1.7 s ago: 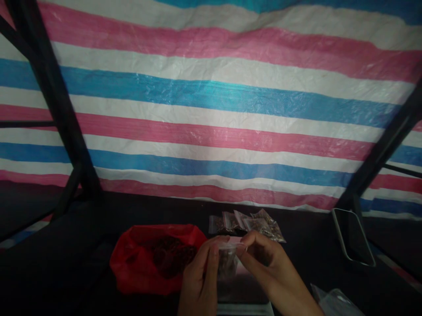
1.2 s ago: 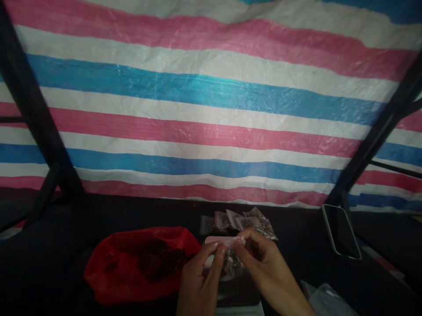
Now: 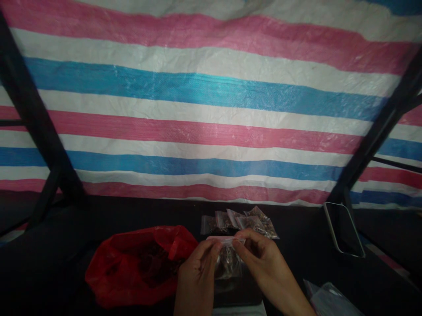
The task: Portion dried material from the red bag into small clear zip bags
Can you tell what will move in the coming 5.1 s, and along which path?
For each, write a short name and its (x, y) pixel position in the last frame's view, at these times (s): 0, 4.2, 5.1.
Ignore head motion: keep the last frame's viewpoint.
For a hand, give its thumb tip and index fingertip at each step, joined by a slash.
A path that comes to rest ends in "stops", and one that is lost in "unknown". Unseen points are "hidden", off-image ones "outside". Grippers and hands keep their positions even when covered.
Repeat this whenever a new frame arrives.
small clear zip bag: hidden (294, 292) (178, 282)
right hand: (231, 237)/(230, 244) outside/(301, 315) (156, 282)/(152, 284)

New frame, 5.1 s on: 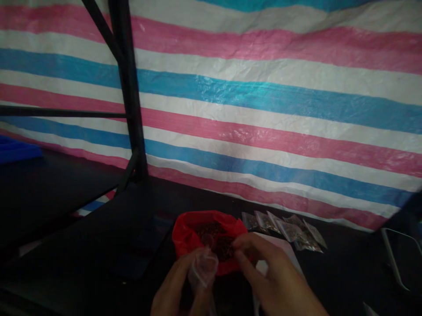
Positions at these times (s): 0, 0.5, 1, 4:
small clear zip bag: (244, 259) (201, 245) (189, 226) (181, 239)
red plastic bag of dried material: (208, 239) (208, 239) (217, 240) (209, 252)
right hand: (235, 253)/(228, 253) (223, 234)/(215, 226) (231, 229)/(222, 225) (222, 255)/(215, 240)

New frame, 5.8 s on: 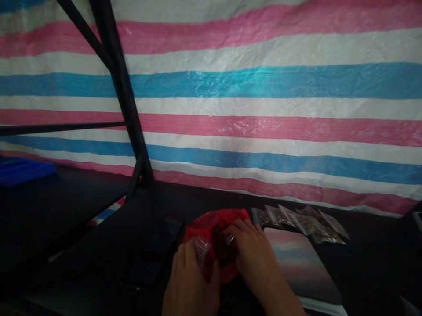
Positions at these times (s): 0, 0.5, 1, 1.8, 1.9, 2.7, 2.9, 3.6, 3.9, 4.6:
small clear zip bag: (201, 252) (196, 254) (189, 249) (206, 255) (202, 257) (200, 253) (196, 251) (185, 252) (198, 250) (190, 249)
red plastic bag of dried material: (218, 244) (219, 254) (218, 250) (214, 235) (214, 235) (216, 248) (218, 249) (218, 249) (222, 253) (219, 259)
small clear scoop cup: (229, 239) (229, 254) (224, 239) (210, 246) (207, 243) (229, 244) (231, 244) (226, 243) (235, 252) (228, 257)
left hand: (208, 255)/(198, 241) (213, 266)/(208, 240) (209, 244)/(203, 231) (212, 252)/(214, 241) (211, 250)/(213, 240) (209, 255)/(202, 246) (207, 253)/(202, 243) (208, 242)/(192, 238) (209, 252)/(203, 241) (210, 250)/(206, 238)
right hand: (244, 243)/(224, 236) (241, 270)/(218, 258) (232, 248)/(219, 236) (227, 259)/(196, 254) (225, 260)/(189, 252) (244, 247)/(225, 242) (243, 247)/(226, 239) (239, 253)/(215, 244) (249, 258)/(225, 251) (239, 266)/(223, 254)

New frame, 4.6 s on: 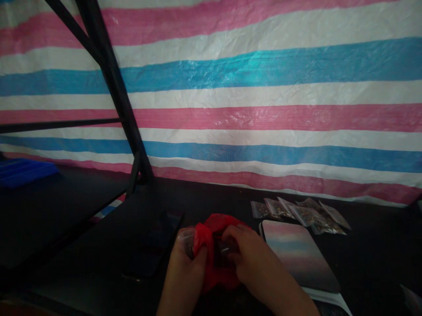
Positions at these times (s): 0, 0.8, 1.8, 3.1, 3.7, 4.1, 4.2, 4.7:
small clear zip bag: (187, 242) (179, 237) (192, 239) (185, 238) (176, 235) (167, 235) stops
small clear scoop cup: (226, 249) (224, 241) (219, 220) (229, 235) (225, 235) (224, 236) stops
left hand: (207, 243)/(204, 231) (202, 236)/(200, 231) (213, 237)/(208, 228) (202, 238)/(198, 227) (201, 235)/(194, 230) (199, 236)/(187, 239) (199, 237)/(188, 237) (198, 240)/(192, 236)
right hand: (237, 257)/(221, 246) (230, 250)/(214, 236) (223, 225)/(216, 216) (243, 240)/(224, 233) (238, 245)/(220, 236) (234, 247)/(220, 236) stops

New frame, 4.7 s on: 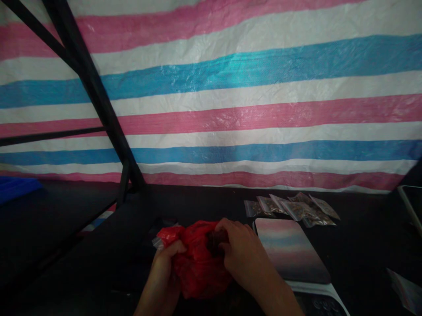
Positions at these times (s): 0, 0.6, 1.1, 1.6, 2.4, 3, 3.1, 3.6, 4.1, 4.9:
small clear zip bag: (158, 244) (172, 239) (147, 256) (163, 254) (188, 251) (185, 267) (192, 251) (214, 263) (216, 283) (188, 276)
red plastic bag of dried material: (199, 258) (205, 260) (190, 259) (190, 259) (190, 259) (190, 259) (190, 259) (207, 246) (204, 245) (207, 243)
small clear scoop cup: (215, 241) (216, 235) (211, 223) (204, 251) (225, 218) (225, 218) (228, 212) (230, 233) (232, 251) (220, 249)
left hand: (190, 246)/(184, 242) (196, 237)/(184, 225) (158, 246)/(150, 234) unknown
right hand: (228, 249)/(216, 238) (225, 242)/(215, 234) (215, 227)/(208, 220) (214, 265)/(188, 258) (221, 220)/(218, 200) (224, 211)/(222, 203) (226, 209)/(223, 201) (245, 248)/(225, 246) (247, 253)/(226, 251) (233, 259)/(210, 252)

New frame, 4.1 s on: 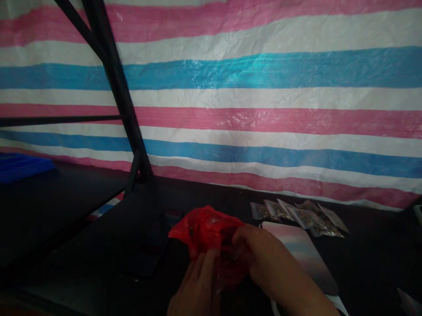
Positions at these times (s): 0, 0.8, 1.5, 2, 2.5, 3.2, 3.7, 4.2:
small clear zip bag: (218, 279) (193, 269) (194, 255) (198, 254) (184, 253) (213, 230) (236, 234) (295, 248)
red plastic bag of dried material: (212, 241) (216, 239) (223, 232) (223, 232) (223, 232) (223, 232) (223, 232) (227, 232)
small clear scoop cup: (237, 250) (226, 246) (217, 235) (204, 238) (231, 232) (236, 240) (233, 237) (230, 234)
left hand: (204, 276)/(217, 251) (201, 267)/(205, 257) (208, 250)/(198, 235) (213, 249)/(203, 232) (203, 248)/(193, 224) (218, 209)/(216, 206) (237, 222)/(235, 217) (214, 222)/(206, 212)
right hand: (255, 254)/(233, 250) (239, 258)/(217, 248) (227, 242)/(212, 236) (217, 245)/(185, 251) (240, 233)/(224, 226) (250, 249)/(224, 238) (257, 214)/(253, 220) (292, 217)/(288, 213)

